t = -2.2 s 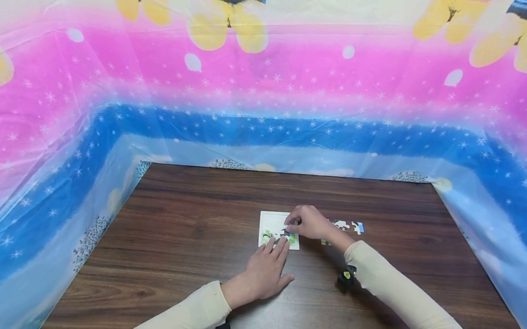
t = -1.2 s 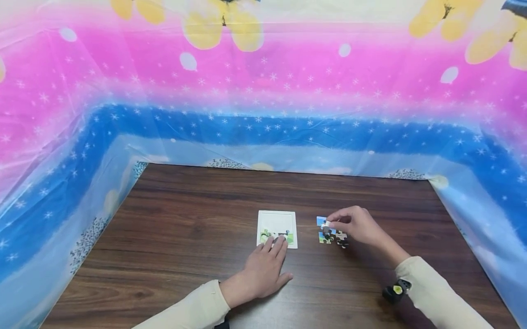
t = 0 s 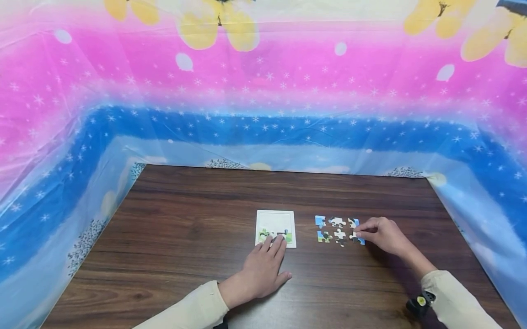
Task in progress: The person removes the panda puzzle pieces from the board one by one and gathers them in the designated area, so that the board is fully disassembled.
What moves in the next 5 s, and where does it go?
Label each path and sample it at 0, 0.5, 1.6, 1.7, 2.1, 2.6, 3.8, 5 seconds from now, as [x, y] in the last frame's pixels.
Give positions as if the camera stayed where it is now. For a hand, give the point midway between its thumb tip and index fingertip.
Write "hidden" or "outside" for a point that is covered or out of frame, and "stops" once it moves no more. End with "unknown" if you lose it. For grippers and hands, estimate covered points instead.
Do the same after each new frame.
green corner puzzle piece with black curve: [264, 235] [264, 235] [264, 235] [264, 235] [264, 235] [263, 237] [301, 228] [326, 256]
right hand: [346, 230] [323, 224] [268, 222] [265, 223] [258, 226] [257, 229] [295, 219] [318, 244]

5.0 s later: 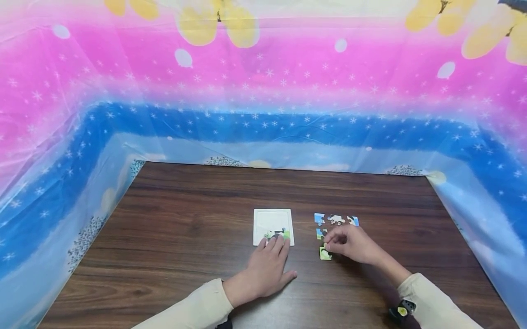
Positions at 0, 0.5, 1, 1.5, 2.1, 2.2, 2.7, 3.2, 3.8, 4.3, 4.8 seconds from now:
black and green panda body puzzle piece: [273, 234] [273, 234] [273, 234] [273, 234] [273, 234] [273, 234] [273, 234] [274, 237] [276, 229] [304, 224] [331, 234]
right hand: [317, 242] [318, 242] [316, 240] [303, 229] [277, 219] [273, 220] [263, 227] [263, 230] [267, 222] [294, 218] [317, 227]

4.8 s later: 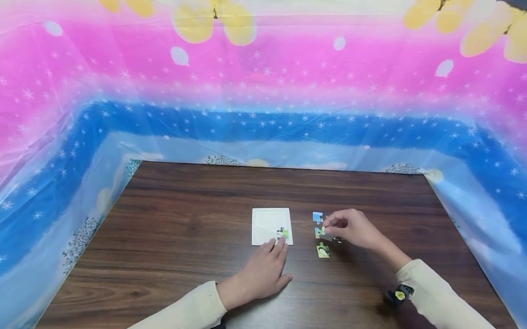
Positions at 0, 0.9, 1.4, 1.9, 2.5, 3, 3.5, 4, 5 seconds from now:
black and green panda body puzzle piece: [329, 233] [342, 252] stops
left hand: [284, 255] [275, 251] [268, 251] [267, 251] unknown
right hand: [316, 226] [330, 244] [330, 244] [328, 237] [292, 225] [279, 226] stops

